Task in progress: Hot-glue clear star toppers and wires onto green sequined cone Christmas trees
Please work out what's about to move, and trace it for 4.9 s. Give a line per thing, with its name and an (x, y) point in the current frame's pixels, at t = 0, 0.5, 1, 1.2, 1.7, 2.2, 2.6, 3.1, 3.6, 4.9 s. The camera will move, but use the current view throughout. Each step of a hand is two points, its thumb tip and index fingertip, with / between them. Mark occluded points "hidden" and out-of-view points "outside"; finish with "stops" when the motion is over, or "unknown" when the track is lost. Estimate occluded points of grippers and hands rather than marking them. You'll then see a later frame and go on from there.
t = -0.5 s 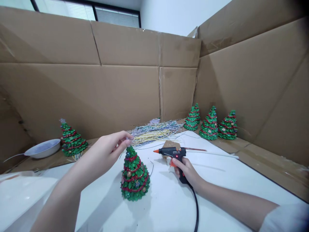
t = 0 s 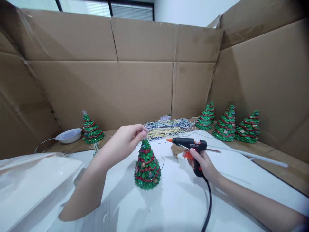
black hot glue gun with orange nozzle: (192, 144) (177, 129) (175, 130) (174, 130) (174, 130) (175, 131) (175, 131) (177, 130) stops
left hand: (147, 132)/(148, 137) (145, 132)/(146, 138) (145, 129)/(144, 136) (146, 129)/(144, 136) (146, 129)/(146, 133) (145, 130)/(147, 132) (145, 130)/(147, 132) (146, 130)/(148, 130) (145, 130)/(146, 132) (145, 129)/(149, 129)
right hand: (189, 148)/(183, 157) (175, 137)/(177, 146) (172, 138)/(174, 147) (172, 137)/(175, 148) (171, 137)/(178, 147) (171, 138)/(174, 144) (172, 138)/(175, 145) (173, 136)/(179, 145) stops

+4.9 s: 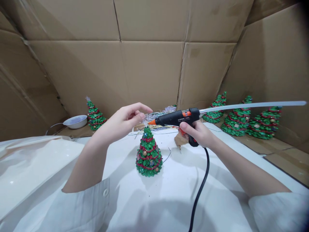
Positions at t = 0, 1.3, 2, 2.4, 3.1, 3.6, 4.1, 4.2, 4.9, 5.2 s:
left hand: (147, 115)/(151, 116) (146, 119)/(149, 117) (147, 117)/(146, 120) (147, 115)/(143, 121) (147, 114)/(149, 118) (146, 114)/(148, 118) stops

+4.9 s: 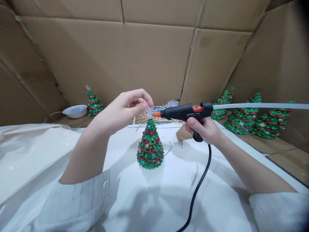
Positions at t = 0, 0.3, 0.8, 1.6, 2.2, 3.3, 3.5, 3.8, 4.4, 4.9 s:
left hand: (149, 106)/(151, 110) (149, 106)/(151, 109) (149, 104)/(151, 107) (148, 104)/(151, 108) (151, 102)/(155, 106) (155, 107)/(151, 111) (155, 107)/(151, 111) (156, 107)/(151, 111) (153, 104)/(150, 109) (151, 102)/(150, 107)
right hand: (187, 120)/(188, 128) (185, 119)/(187, 130) (188, 119)/(184, 127) (187, 119)/(185, 127) (185, 122)/(179, 126) (185, 125)/(184, 129) (185, 125)/(187, 131) (184, 126)/(185, 130) (182, 125)/(182, 130) (186, 122)/(179, 127)

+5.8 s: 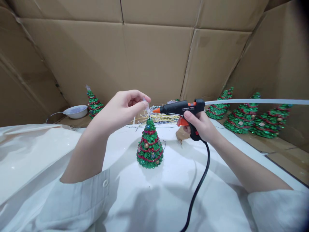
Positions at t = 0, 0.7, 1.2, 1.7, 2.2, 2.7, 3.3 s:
black hot glue gun with orange nozzle: (188, 108) (187, 110) (186, 110) (185, 109) (186, 110) (185, 110) (203, 100)
right hand: (184, 113)/(185, 125) (185, 115)/(183, 128) (184, 112)/(184, 129) (183, 110)/(187, 129) (184, 111)/(177, 127) (183, 110)/(177, 128) (206, 94)/(192, 109)

